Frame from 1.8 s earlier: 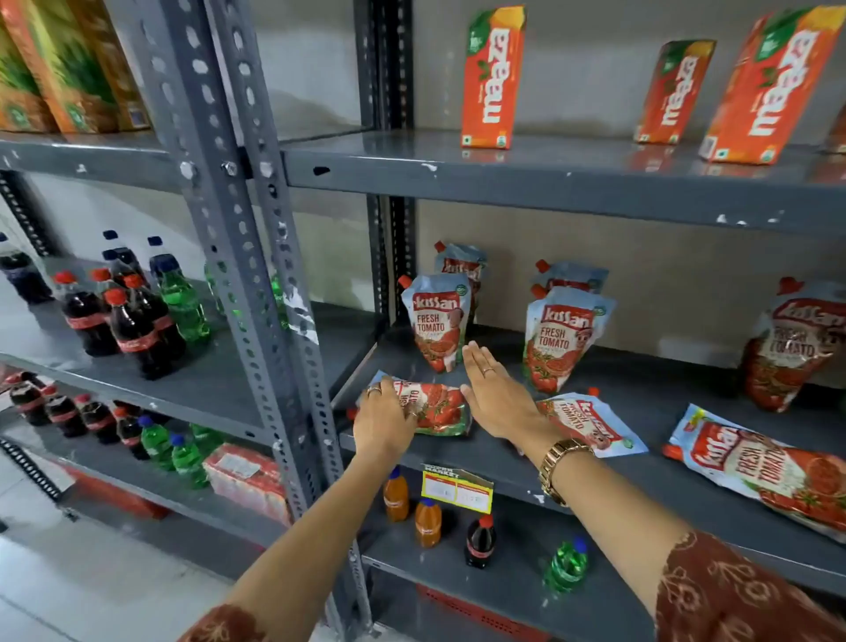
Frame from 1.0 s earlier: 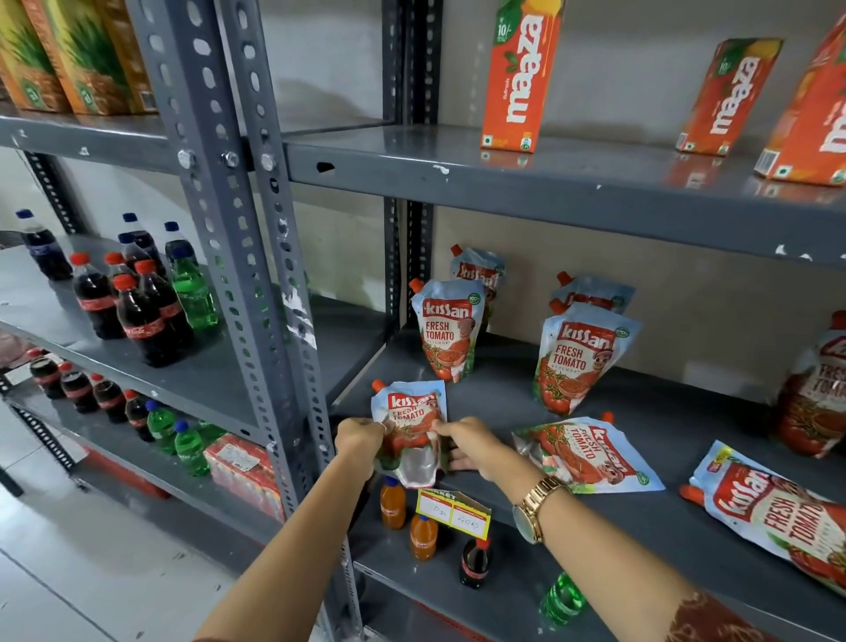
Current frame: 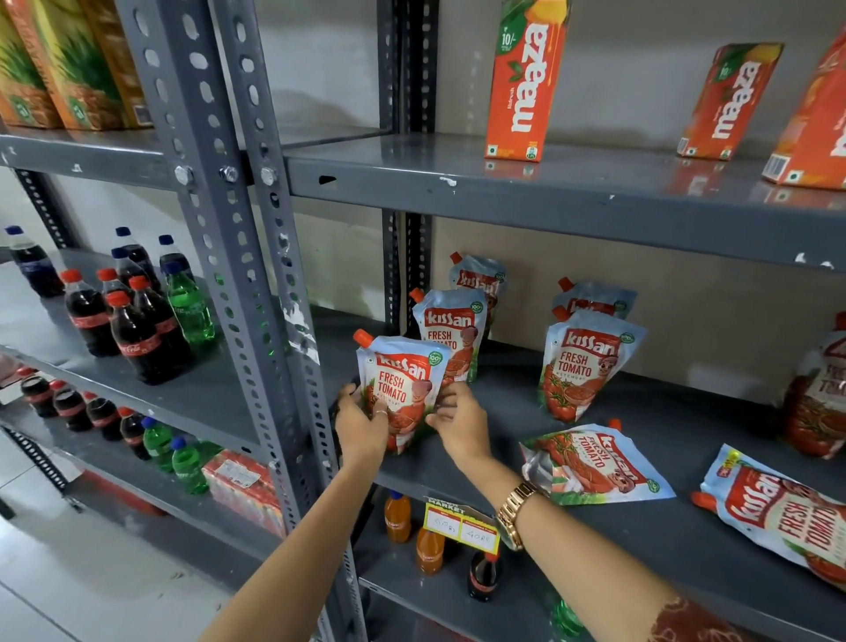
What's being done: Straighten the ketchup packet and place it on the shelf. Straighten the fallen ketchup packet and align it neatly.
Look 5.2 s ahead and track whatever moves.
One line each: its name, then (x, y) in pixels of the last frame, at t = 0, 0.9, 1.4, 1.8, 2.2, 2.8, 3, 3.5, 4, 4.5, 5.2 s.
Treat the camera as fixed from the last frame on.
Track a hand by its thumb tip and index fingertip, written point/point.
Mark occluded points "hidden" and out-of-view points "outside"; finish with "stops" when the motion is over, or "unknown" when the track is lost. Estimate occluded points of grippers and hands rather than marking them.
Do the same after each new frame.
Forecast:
small Kissan ketchup pouch: (595, 465) (594, 467) (620, 502) (624, 495) (635, 447) stops
large Kissan ketchup pouch: (783, 516) (783, 516) (783, 516) (783, 516) (783, 516) (783, 516) (783, 516) (770, 518) (772, 543) (796, 507) outside
left hand: (377, 404)/(361, 392) (526, 425)/(514, 424) (555, 480)/(562, 499) (589, 482)/(575, 477) (593, 455)/(585, 438) (644, 500)/(671, 515) (712, 515)/(734, 537) (825, 553)/(802, 559) (788, 527)/(757, 530) (809, 507)/(792, 488) (787, 475)/(800, 484)
right hand: (428, 419)/(437, 397) (599, 478)/(597, 470) (630, 492)/(637, 499) (635, 497)/(646, 494) (646, 465)/(660, 459) (796, 488)/(783, 478) outside/(840, 488) outside outside outside outside

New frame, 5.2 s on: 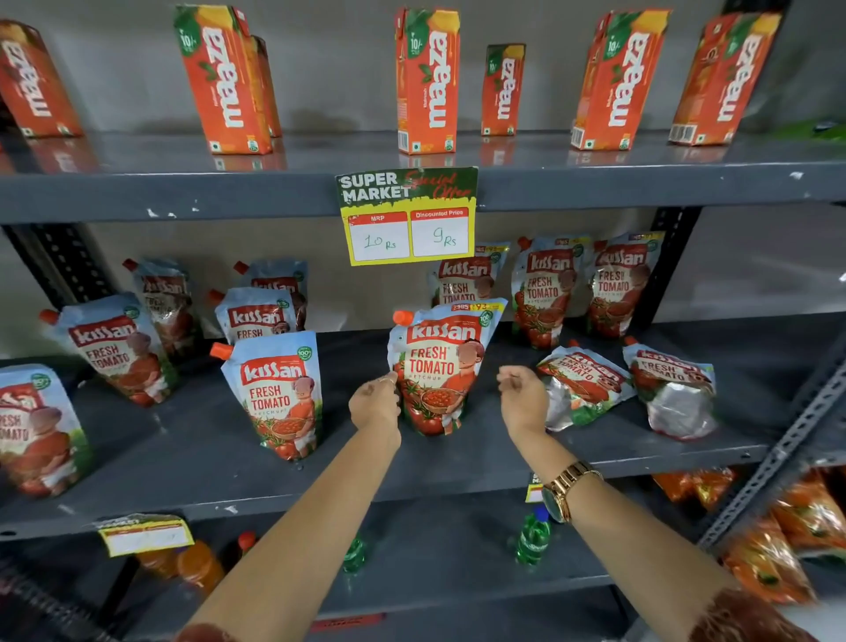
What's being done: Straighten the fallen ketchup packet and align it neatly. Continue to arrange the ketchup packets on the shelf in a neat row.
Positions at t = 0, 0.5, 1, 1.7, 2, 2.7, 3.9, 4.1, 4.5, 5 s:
large Kissan ketchup pouch: (582, 384) (582, 384) (575, 387) (570, 422) (563, 421) (555, 354) (562, 351) stops
large Kissan ketchup pouch: (673, 389) (673, 389) (673, 389) (673, 389) (673, 389) (673, 389) (669, 392) (668, 393) (673, 410) (677, 388)
left hand: (394, 376)/(397, 379) (450, 384)/(452, 384) (545, 365)/(528, 371) (588, 426)/(550, 435) (532, 400)/(523, 409) (518, 362)/(516, 354) (649, 372)/(648, 375) (653, 378)/(651, 383) (681, 417)/(666, 415) (642, 373)/(631, 373)
right hand: (509, 385)/(500, 374) (583, 398)/(580, 388) (584, 401)/(598, 404) (590, 393)/(591, 411) (589, 391)/(585, 399) (601, 368)/(589, 357) (710, 396)/(702, 405) (697, 385)/(690, 401) (681, 378)/(683, 388) (702, 362)/(701, 368)

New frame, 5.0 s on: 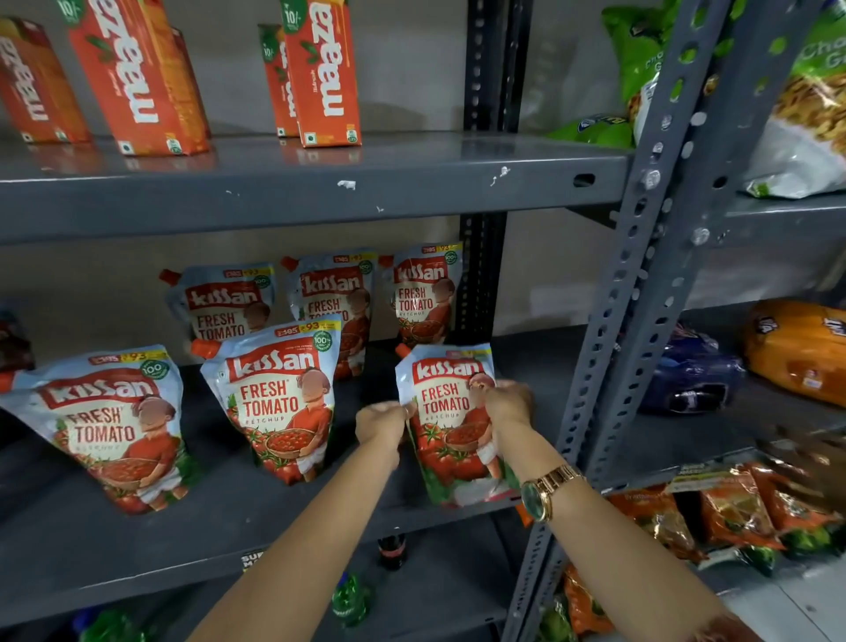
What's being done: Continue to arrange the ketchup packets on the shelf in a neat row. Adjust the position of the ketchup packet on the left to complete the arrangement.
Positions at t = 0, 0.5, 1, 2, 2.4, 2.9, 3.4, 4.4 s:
large Kissan ketchup pouch: (106, 430) (106, 430) (106, 430) (106, 430) (106, 430) (106, 430) (106, 430) (124, 429)
large Kissan ketchup pouch: (275, 401) (275, 401) (275, 401) (275, 401) (285, 400) (306, 401) (334, 406) (354, 414)
large Kissan ketchup pouch: (453, 421) (499, 378) (495, 376) (466, 386) stops
left hand: (414, 408)/(408, 407) (450, 371)/(456, 376) (456, 407)/(457, 415) (294, 435)/(317, 443) (258, 443)/(253, 434) (282, 449)/(288, 430) (296, 458)/(306, 443) (95, 481)/(105, 466)
right hand: (482, 389)/(476, 397) (541, 381)/(536, 367) (529, 399)/(500, 408) (410, 420)/(403, 429) (322, 428)/(324, 431) (341, 428)/(342, 439) (367, 440)/(372, 440) (172, 470)/(208, 451)

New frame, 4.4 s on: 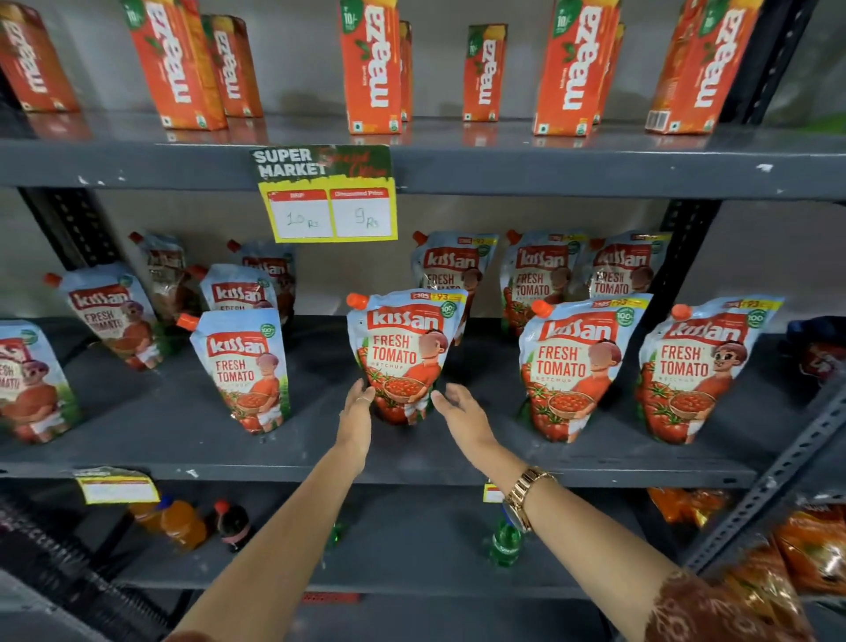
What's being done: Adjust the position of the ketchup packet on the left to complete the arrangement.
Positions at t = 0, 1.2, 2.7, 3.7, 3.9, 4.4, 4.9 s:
small Kissan ketchup pouch: (243, 369) (243, 369) (226, 369) (190, 369) stops
large Kissan ketchup pouch: (402, 355) (446, 371) (406, 383) stops
left hand: (370, 392)/(363, 383) (405, 399)/(405, 393) (209, 398)/(212, 382) (151, 399)/(162, 395) (86, 405)/(103, 401) outside (5, 405)/(29, 402)
right hand: (433, 394)/(444, 386) (470, 399)/(479, 404) (245, 400)/(259, 388) (219, 409)/(223, 407) (187, 411)/(182, 415) (84, 426)/(95, 417) (51, 425)/(85, 395)

